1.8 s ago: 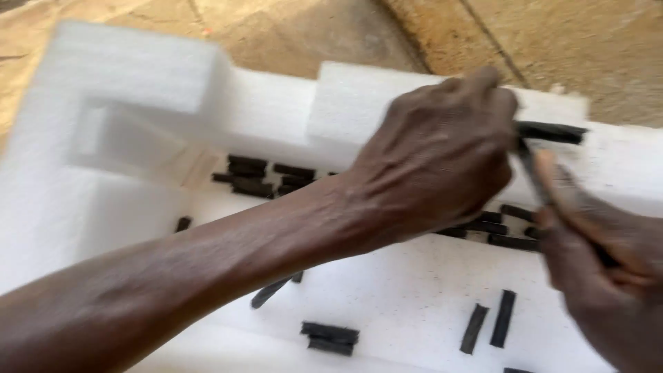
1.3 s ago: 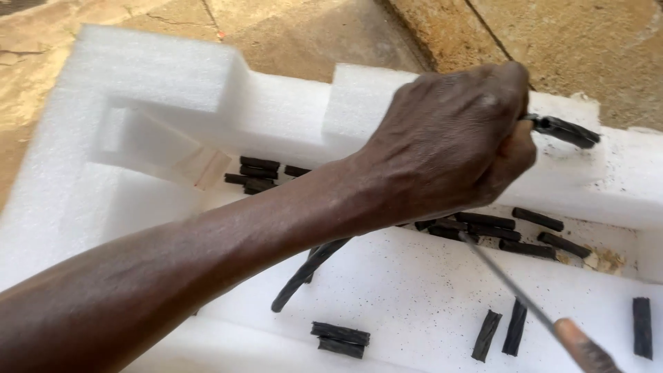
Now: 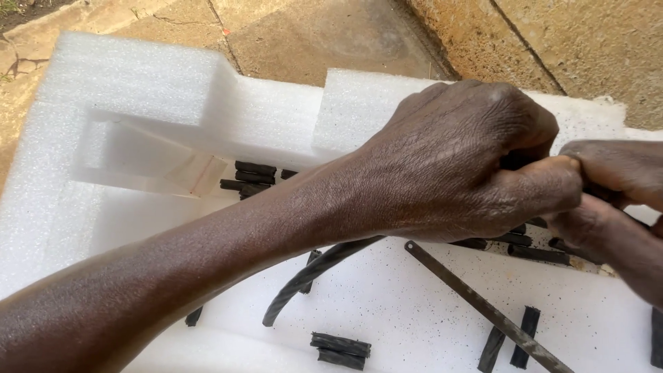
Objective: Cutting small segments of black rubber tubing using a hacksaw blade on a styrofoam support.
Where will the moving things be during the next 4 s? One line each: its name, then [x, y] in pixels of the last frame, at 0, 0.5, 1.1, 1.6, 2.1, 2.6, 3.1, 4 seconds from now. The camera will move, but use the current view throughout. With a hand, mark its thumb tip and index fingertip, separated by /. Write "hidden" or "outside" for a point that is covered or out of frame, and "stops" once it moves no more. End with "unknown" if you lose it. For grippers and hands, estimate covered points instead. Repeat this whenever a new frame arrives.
long black rubber tubing: [347, 250] [413, 238] [413, 191] [379, 220] [423, 216] [349, 242] [361, 259] [575, 175]
short black tubing segment: [601, 193] [510, 234] [440, 266] [414, 267] [381, 270] stops
left hand: [559, 172]/[490, 173] [551, 105]/[532, 162] [582, 57]/[583, 126] [554, 144]/[571, 189] [579, 162]/[589, 162] [580, 177]/[593, 175] [615, 180]/[590, 181] [598, 193]/[546, 179]
right hand: [538, 193]/[576, 233] [486, 197]/[505, 219] [543, 186]/[511, 186] [598, 146]/[583, 129] [611, 171]/[621, 149] [595, 152]/[587, 144] [621, 148]/[591, 173] [610, 187]/[609, 170]

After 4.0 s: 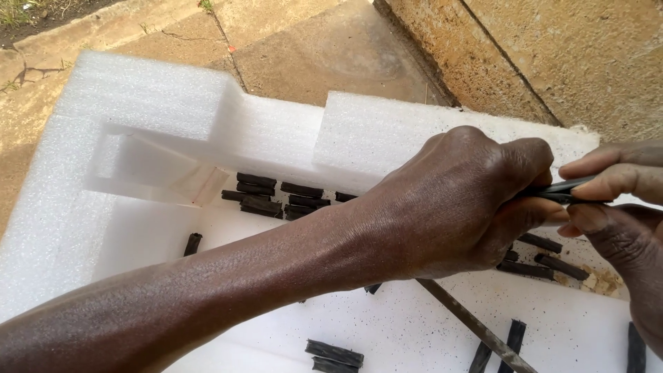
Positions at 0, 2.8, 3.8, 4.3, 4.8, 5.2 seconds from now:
long black rubber tubing: [549, 192] [337, 268] [565, 143] stops
hacksaw blade: [479, 327] outside [566, 187] [567, 184] [577, 188] [576, 186]
left hand: [563, 208]/[522, 195] [510, 171]/[490, 163] [500, 146]/[493, 160] [502, 162]/[504, 157] [509, 167]/[504, 161] [510, 170]/[498, 165]
right hand: [582, 203]/[582, 188] [641, 322]/[639, 265] [591, 243]/[571, 179] [599, 253]/[581, 187] [609, 263]/[589, 199] [592, 228]/[570, 167]

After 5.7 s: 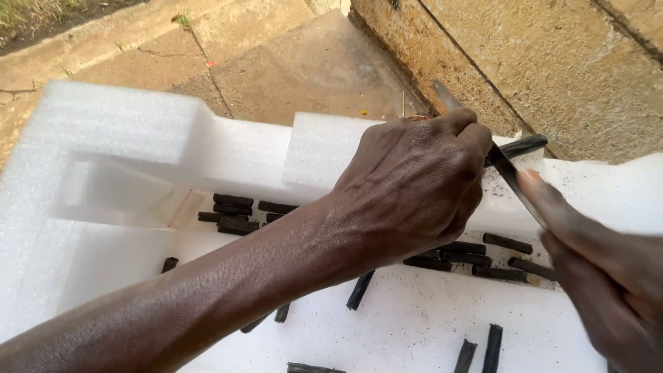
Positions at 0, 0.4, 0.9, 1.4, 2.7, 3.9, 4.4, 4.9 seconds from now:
long black rubber tubing: [520, 147] [517, 133] [515, 132] [516, 137] [523, 148] [532, 153] [531, 152] [528, 144]
hacksaw blade: [513, 178] [492, 154] [444, 98] [442, 105] [444, 107] [532, 192] [509, 170] [468, 116]
left hand: [473, 170]/[463, 165] [468, 144]/[455, 164] [462, 157]/[458, 172] [463, 169]/[461, 170] [474, 170]/[463, 179] [454, 166]/[463, 163] [482, 156]/[465, 171] [482, 159]/[469, 174]
right hand: [550, 236]/[522, 170] [530, 190]/[494, 138] [511, 184]/[483, 152] [512, 198]/[486, 157] [521, 214]/[483, 151] [559, 270]/[548, 199] [540, 219]/[517, 160] [528, 203]/[505, 153]

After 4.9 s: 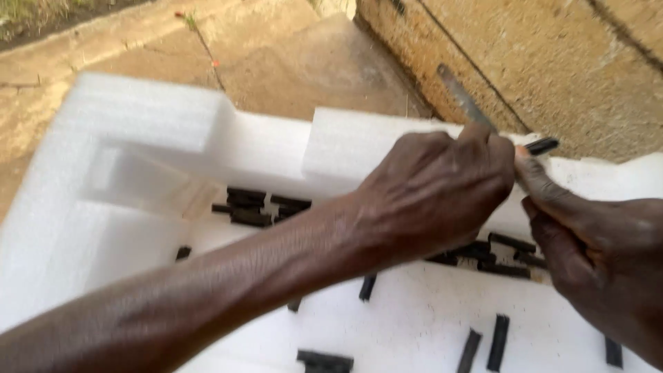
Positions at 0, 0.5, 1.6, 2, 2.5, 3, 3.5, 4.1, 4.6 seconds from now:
long black rubber tubing: [539, 146] [527, 136] [532, 153] [283, 296] [298, 286] [321, 276] [326, 271] [350, 257] [352, 249]
hacksaw blade: [482, 119] [515, 173] [523, 190] [556, 224] [552, 227] [536, 204] [519, 179] [527, 183] [518, 177]
left hand: [495, 159]/[481, 174] [486, 160]/[474, 168] [492, 179]/[482, 170] [481, 166]/[472, 186] [485, 160]/[476, 183] [493, 151]/[485, 166] [489, 157]/[481, 134] [490, 147]/[484, 173] [485, 154]/[445, 170]
right hand: [538, 202]/[516, 154] [547, 240]/[523, 180] [557, 239]/[530, 188] [597, 314]/[584, 241] [582, 248]/[560, 268] [571, 276]/[543, 213] [544, 228]/[530, 173] [555, 244]/[543, 187] [545, 235]/[534, 176]

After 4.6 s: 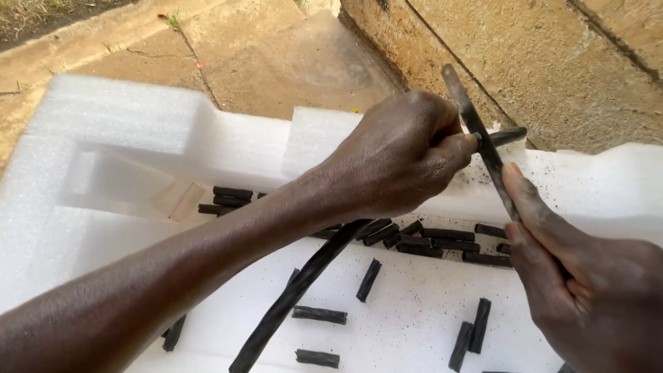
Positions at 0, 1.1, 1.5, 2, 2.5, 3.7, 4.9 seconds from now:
long black rubber tubing: [337, 243] [314, 167] [316, 163] [319, 159] [325, 152] [283, 210] [294, 265]
hacksaw blade: [494, 166] [540, 184] [509, 199] [495, 208] [513, 217] [457, 321] [457, 321]
left hand: [463, 144]/[425, 162] [442, 168]/[457, 160] [454, 182]/[454, 163] [457, 192]/[452, 186] [467, 194]/[458, 186] [481, 261]/[461, 262] [448, 320]/[409, 325]
right hand: [523, 222]/[512, 165] [559, 264]/[560, 192] [542, 258]/[532, 198] [525, 274]/[510, 200] [561, 298]/[530, 222] [482, 270]/[514, 202] unknown

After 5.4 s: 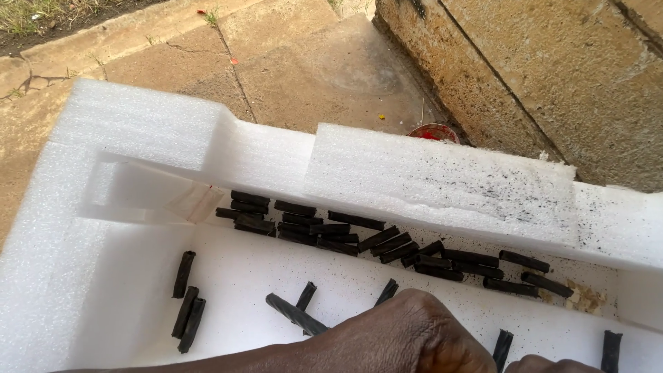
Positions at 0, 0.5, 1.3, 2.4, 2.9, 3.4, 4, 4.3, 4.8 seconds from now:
long black rubber tubing: [356, 292] [413, 282] [308, 285] [470, 272] [471, 271] [476, 290] [472, 291] [475, 291] [416, 172]

